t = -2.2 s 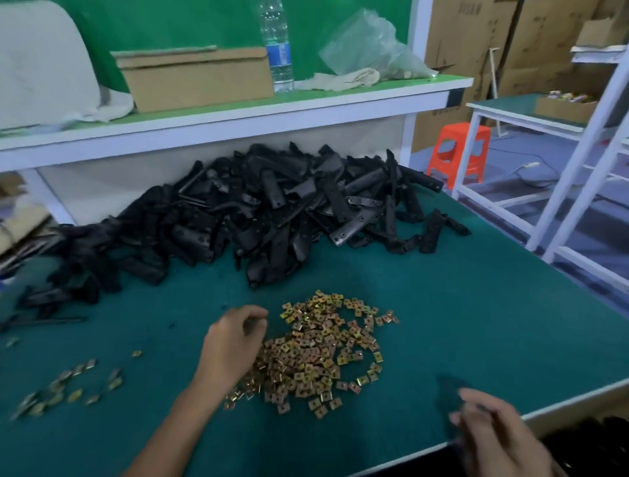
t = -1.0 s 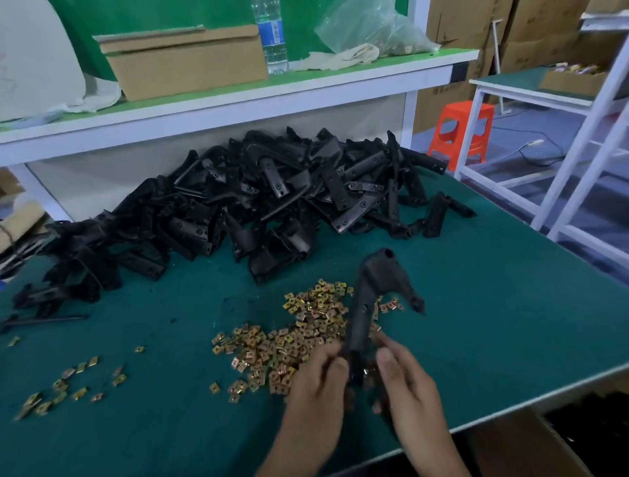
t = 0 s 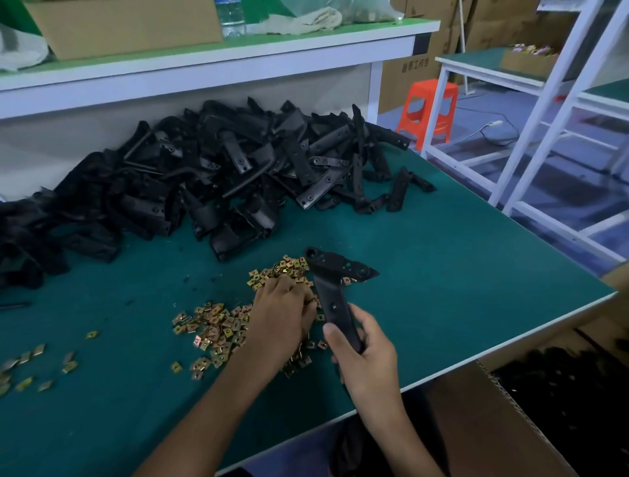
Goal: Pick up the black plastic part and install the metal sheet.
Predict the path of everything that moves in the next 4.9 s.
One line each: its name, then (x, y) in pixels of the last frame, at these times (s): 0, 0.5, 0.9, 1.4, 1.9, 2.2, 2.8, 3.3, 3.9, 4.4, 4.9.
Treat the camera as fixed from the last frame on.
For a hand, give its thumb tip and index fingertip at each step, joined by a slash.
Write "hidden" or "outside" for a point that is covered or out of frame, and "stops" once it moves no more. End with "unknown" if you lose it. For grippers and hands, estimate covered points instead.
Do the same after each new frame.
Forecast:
black angled plastic part: (334, 300) (307, 309) (275, 326) (262, 339) (255, 341) (255, 343) (256, 346) (261, 348) (260, 345) (255, 348) (251, 351)
small brass metal clip: hidden (266, 288) (232, 277) (234, 297) (234, 303) (230, 307) (227, 313) (230, 320) (237, 324) (232, 328) (231, 332)
left hand: (312, 299)/(307, 297) (262, 287)/(267, 288) (229, 284)/(239, 275) (230, 298)/(241, 290) (229, 305)/(238, 296) (228, 310)/(235, 295) (229, 319)/(233, 306) (230, 326)/(235, 314) (246, 331)/(241, 311) (230, 287)/(240, 286) (248, 280)/(247, 284)
right hand: (327, 324)/(337, 303) (306, 344)/(321, 310) (282, 357)/(292, 323) (280, 367)/(283, 331) (278, 368)/(283, 334) (279, 366)/(283, 334) (284, 365)/(284, 338) (287, 360)/(286, 338) (288, 357)/(286, 339) (285, 362)/(289, 346) (282, 367)/(286, 355)

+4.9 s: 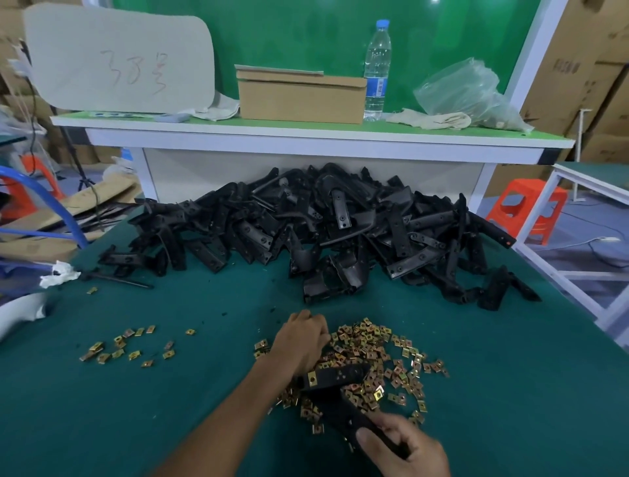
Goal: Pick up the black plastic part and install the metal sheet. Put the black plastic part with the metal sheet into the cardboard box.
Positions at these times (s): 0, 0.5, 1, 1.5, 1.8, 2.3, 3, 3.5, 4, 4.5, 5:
black angled plastic part: (337, 408) (335, 408) (337, 413) (336, 416) (337, 418) (337, 425) (341, 422) (338, 417) (339, 417) (344, 414) (448, 468)
small brass metal clip: (313, 379) (311, 379) (309, 383) (305, 390) (303, 394) (299, 401) hidden hidden hidden hidden (430, 403)
small brass metal clip: hidden (317, 337) (332, 350) (336, 361) (337, 366) (332, 371) (338, 366) (341, 363) (339, 368) (343, 369) (468, 422)
left hand: (328, 330)/(325, 333) (318, 331)/(317, 334) (328, 344)/(337, 349) (331, 361)/(340, 353) (335, 366)/(345, 354) (330, 373)/(340, 361) (352, 388)/(360, 360) (335, 363)/(355, 349) (337, 373)/(341, 364) (351, 384)/(348, 362) (429, 423)/(436, 395)
right hand: (351, 436)/(361, 425) (351, 437)/(361, 418) (357, 435)/(363, 417) (358, 432)/(364, 417) (362, 429)/(364, 418) (364, 433)/(362, 427) (365, 426)/(362, 421) (366, 426)/(365, 417) (367, 426)/(364, 419) (365, 425)/(364, 419) outside

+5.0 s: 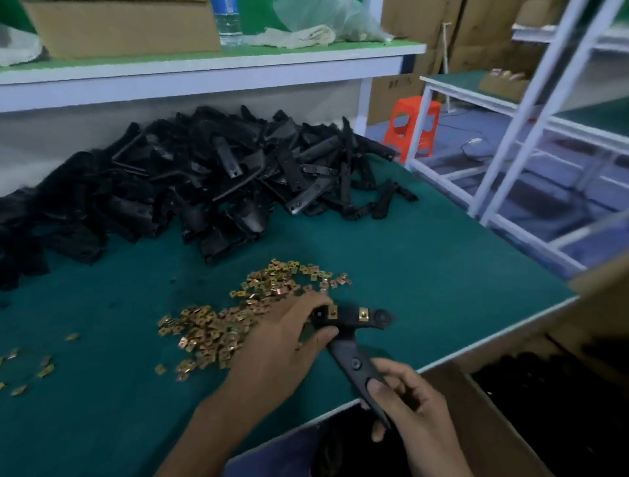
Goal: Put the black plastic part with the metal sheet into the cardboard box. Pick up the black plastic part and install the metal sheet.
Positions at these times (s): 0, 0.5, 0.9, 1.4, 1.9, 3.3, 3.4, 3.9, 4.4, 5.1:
black angled plastic part: (219, 245) (219, 245) (219, 245) (219, 245) (210, 241) (241, 355) (241, 365) (258, 339) stops
left hand: (330, 328)/(333, 303) (376, 382)/(388, 363) (279, 315)/(286, 307) (229, 263)/(219, 247) (195, 250)/(184, 255) (184, 385)/(208, 367) (187, 381)/(214, 369) (226, 287)/(230, 288) (207, 292)/(214, 297) (195, 296)/(197, 286)
right hand: (367, 387)/(364, 370) (573, 448)/(556, 443) (367, 351)/(357, 343) (323, 338)/(319, 336) (322, 342)/(318, 337) (264, 366)/(287, 306) (260, 367)/(276, 339) (280, 357)/(291, 346) (285, 353)/(293, 348) (286, 349)/(297, 356)

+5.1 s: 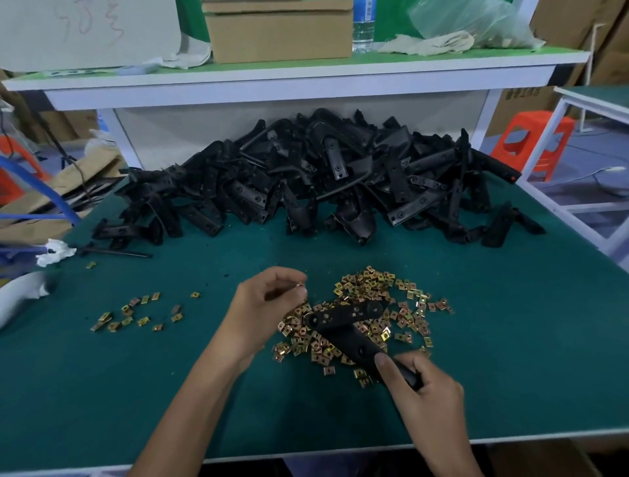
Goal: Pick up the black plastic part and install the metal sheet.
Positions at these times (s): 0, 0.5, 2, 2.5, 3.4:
small brass metal clip: (301, 286) (318, 301) (321, 306) (318, 310) (318, 315)
left hand: (302, 288)/(307, 279) (311, 301)/(329, 289) (311, 301)/(329, 297) (309, 303)/(327, 300) (311, 309)/(330, 308)

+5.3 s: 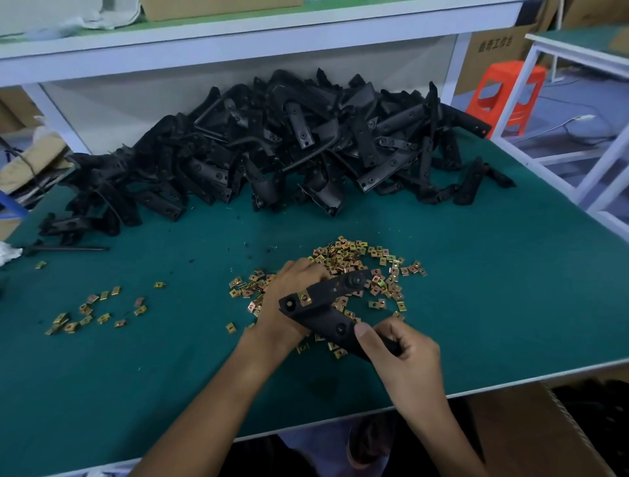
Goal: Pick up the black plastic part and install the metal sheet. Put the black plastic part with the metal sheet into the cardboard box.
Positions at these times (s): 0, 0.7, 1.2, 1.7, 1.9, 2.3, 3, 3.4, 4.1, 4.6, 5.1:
black angled plastic part: (329, 323) (312, 338) (311, 338) (308, 337) (308, 339) (309, 342) (322, 327) (436, 379) hidden hidden hidden
small brass metal clip: (305, 298) (275, 325) (274, 324) hidden hidden hidden (289, 303) (428, 332) hidden hidden hidden
small brass metal clip: hidden (268, 273) (288, 287) (297, 294) (297, 297) (297, 302) (318, 288) (469, 348) hidden hidden hidden
left hand: (330, 287)/(321, 298) (266, 273)/(266, 270) (282, 288)/(294, 279) (291, 293)/(301, 285) (292, 296)/(303, 286) (288, 303)/(302, 293) (312, 310)/(306, 274) (393, 352)/(402, 327) (405, 369)/(421, 367) (293, 255)/(297, 251) (319, 197)/(317, 208)
right hand: (362, 325)/(378, 354) (344, 333)/(355, 353) (344, 333)/(362, 355) (343, 335)/(360, 354) (344, 334)/(357, 353) (343, 335)/(361, 357) (353, 326)/(370, 356) (467, 421)/(462, 445) outside (368, 337)/(367, 327) (365, 382)/(366, 353)

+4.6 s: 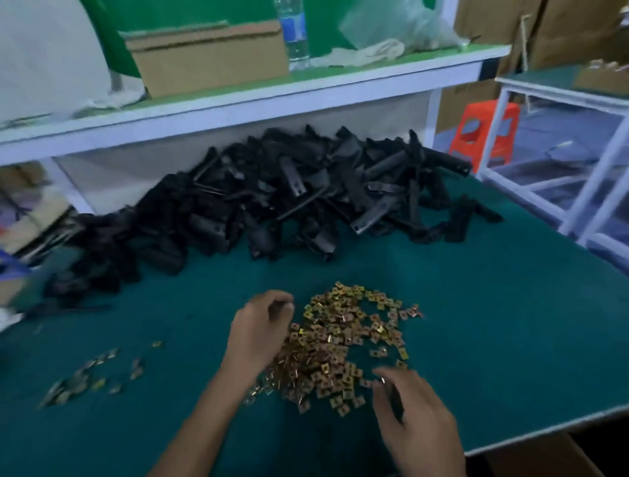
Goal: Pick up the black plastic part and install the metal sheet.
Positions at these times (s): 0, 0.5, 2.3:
black angled plastic part: (320, 239) (316, 239) (363, 380)
left hand: (289, 305)/(293, 300) (313, 243)/(312, 254) (263, 352)/(270, 360)
right hand: (370, 390)/(368, 379) (372, 439)/(370, 406) (380, 380)/(376, 353)

